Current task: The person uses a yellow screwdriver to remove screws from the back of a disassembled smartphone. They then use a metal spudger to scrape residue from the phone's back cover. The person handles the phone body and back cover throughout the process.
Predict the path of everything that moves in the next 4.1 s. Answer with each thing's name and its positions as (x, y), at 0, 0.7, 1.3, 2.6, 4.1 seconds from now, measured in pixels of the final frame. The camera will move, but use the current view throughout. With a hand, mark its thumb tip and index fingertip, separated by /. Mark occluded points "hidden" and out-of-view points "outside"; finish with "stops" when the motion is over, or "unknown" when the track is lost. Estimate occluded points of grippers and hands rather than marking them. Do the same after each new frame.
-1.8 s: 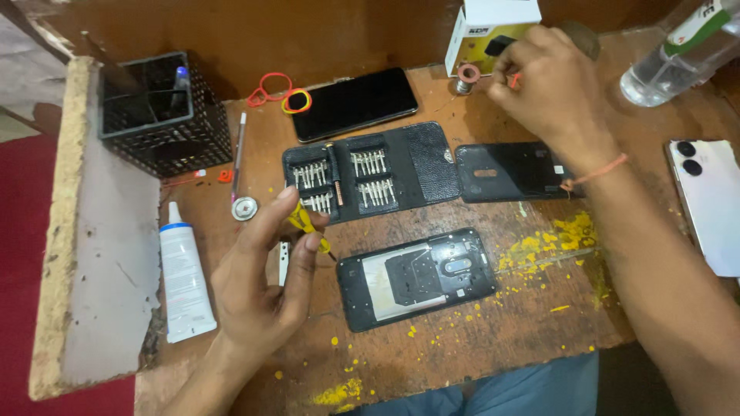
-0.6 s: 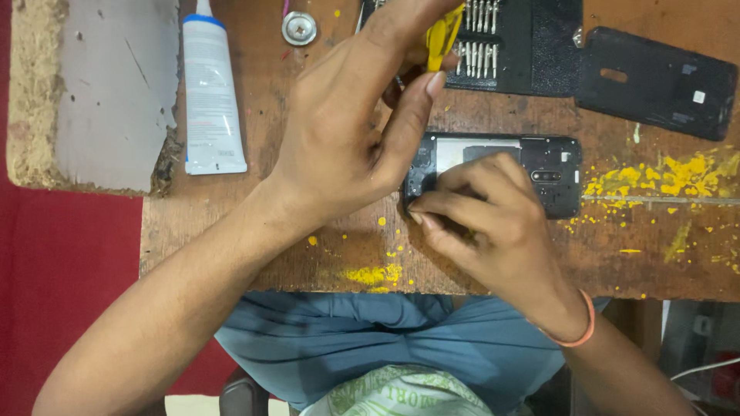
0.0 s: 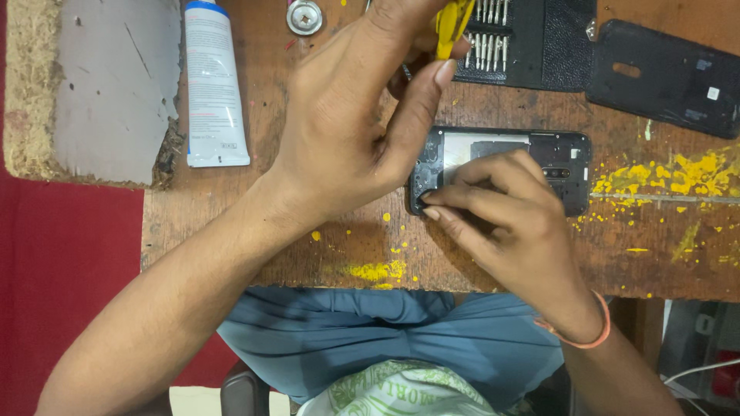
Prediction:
left hand: (413, 81)/(427, 1) (408, 87)/(429, 11) (408, 86)/(426, 19) (408, 88)/(433, 13) (413, 84)/(436, 11)

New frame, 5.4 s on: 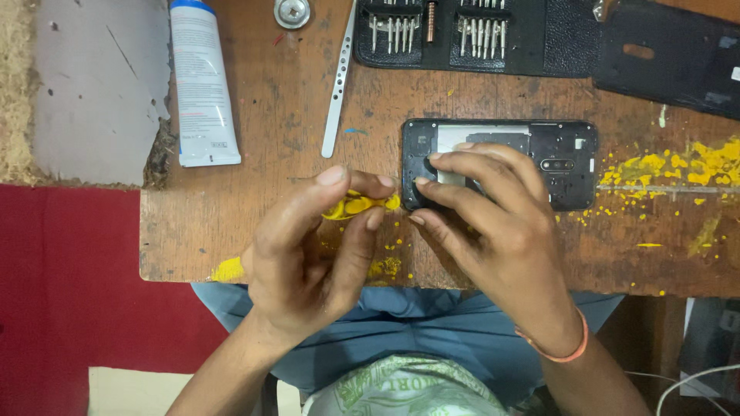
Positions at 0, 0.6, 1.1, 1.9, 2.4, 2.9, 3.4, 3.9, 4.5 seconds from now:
yellow screwdriver: (368, 205) (403, 224) (407, 208) (415, 178) (410, 206) (416, 194) (422, 183) (414, 199) hidden
left hand: (370, 215)/(332, 175) (400, 206)/(407, 174) (458, 206)/(497, 131) (421, 189)/(461, 131) (429, 228)/(450, 174) (437, 214)/(456, 182) (417, 187)/(446, 172) (424, 239)/(443, 188) (434, 237)/(458, 188)
right hand: (418, 221)/(426, 186) (419, 222)/(429, 187) (430, 221)/(434, 185) (416, 220)/(434, 177) (424, 222)/(445, 178) (551, 215)/(596, 140) (534, 236)/(585, 133) (534, 231)/(583, 137) (535, 231)/(589, 131)

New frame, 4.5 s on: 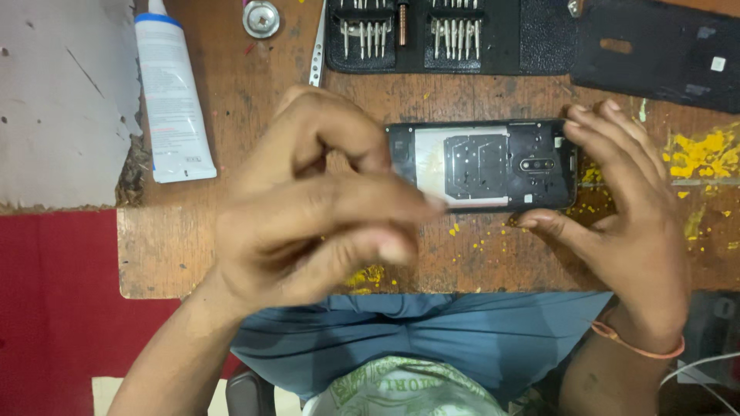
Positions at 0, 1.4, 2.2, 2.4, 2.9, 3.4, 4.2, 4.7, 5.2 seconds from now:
yellow screwdriver: hidden (393, 198) (399, 200) (401, 201) (392, 206) (384, 211) (390, 202) (367, 203) (402, 83)
left hand: (402, 250)/(426, 198) (421, 227)/(443, 180) (413, 244)/(432, 193) (411, 240)/(433, 201) (411, 218)/(436, 201) (391, 234)/(411, 194) (367, 214)/(390, 183) (384, 219)/(385, 131) (405, 137)/(420, 106)
right hand: (519, 230)/(568, 128) (517, 228)/(565, 131) (518, 229)/(564, 133) (519, 230)/(567, 133) (519, 230)/(565, 135) (520, 231)/(563, 135) outside unknown

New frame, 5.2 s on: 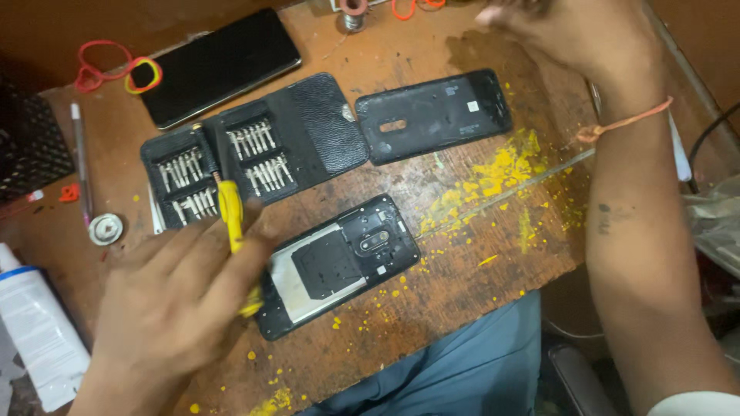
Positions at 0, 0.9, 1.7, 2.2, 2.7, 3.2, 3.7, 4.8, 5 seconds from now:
yellow screwdriver: (235, 225) (274, 229) (238, 204) (136, 260) (125, 286) stops
phone back cover: (432, 117) (432, 117) (432, 117) (432, 117) (432, 117) (432, 117) (432, 117) (476, 81) (482, 89)
left hand: (253, 267)/(248, 243) (283, 279)/(295, 238) (260, 248)/(262, 219) (184, 322)/(148, 283) (204, 343)/(145, 310) (274, 367)/(276, 319) (321, 332)/(325, 276) (415, 104)/(418, 88) (414, 119)/(436, 81)

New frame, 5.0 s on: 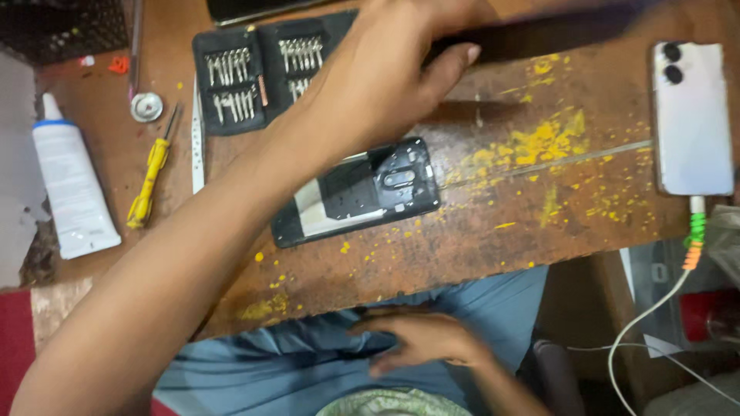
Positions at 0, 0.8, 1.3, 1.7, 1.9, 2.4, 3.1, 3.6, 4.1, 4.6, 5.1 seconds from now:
opened smartphone body: (354, 193) (354, 193) (353, 189) (449, 142) stops
phone back cover: (543, 32) (352, 248) (510, 219) (461, 266) (435, 247) (334, 222) (326, 214) stops
metal tweezers: (197, 136) (197, 136) (197, 136) (197, 136) (197, 136) (197, 136) (154, 122) (229, 160) (254, 223) (268, 216) (279, 223)
left hand: (466, 50)/(499, 13) (302, 253)/(310, 240) (283, 259)/(268, 214) (358, 197)/(370, 168) (271, 188)/(279, 154) (146, 174)/(141, 128) (180, 177)/(178, 121) (245, 188)/(225, 165) (296, 203)/(289, 190) (298, 207)/(279, 201) (309, 216)/(295, 210)
right hand: (369, 384)/(346, 330) (452, 274)/(443, 258) (602, 233)/(594, 236) (538, 242)/(528, 248) (495, 219)/(498, 224) (390, 222)/(391, 197) (392, 279)/(381, 221) (387, 281)/(376, 221) (379, 282)/(378, 227) (379, 292)/(380, 233) (379, 290)/(381, 230)

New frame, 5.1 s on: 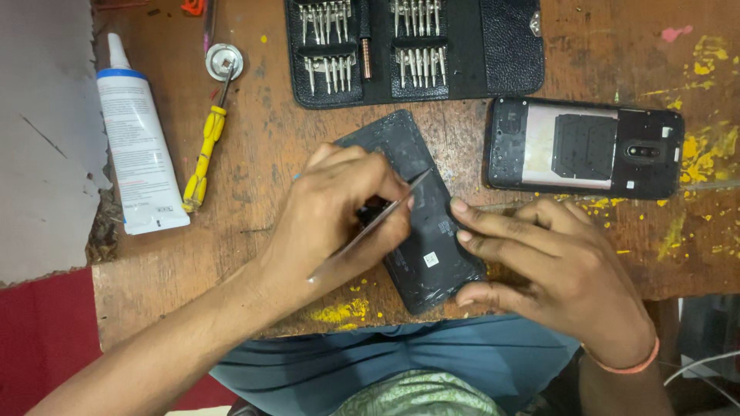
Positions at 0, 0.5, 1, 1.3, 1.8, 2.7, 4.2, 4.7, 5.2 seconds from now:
phone back cover: (408, 213) (408, 209) (409, 210) (409, 210) (409, 208) (407, 208) (407, 208) (407, 208) (421, 202)
metal tweezers: (371, 224) (368, 221) (369, 227) (366, 219) (374, 231) (372, 222) (365, 237) (360, 219) (344, 197)
left hand: (407, 221)/(396, 214) (404, 207)/(391, 202) (402, 213)/(393, 203) (399, 213)/(393, 207) (406, 223)/(400, 214) (400, 207)/(394, 197) (400, 223)/(392, 217) (398, 204)/(390, 197) (386, 173)/(371, 164)
right hand: (464, 306)/(472, 240) (464, 302)/(470, 242) (466, 302)/(474, 242) (468, 303)/(474, 245) (468, 298)/(474, 241) (464, 291)/(459, 248) (465, 292)/(462, 245) (466, 292)/(460, 247) (451, 253)/(460, 204)

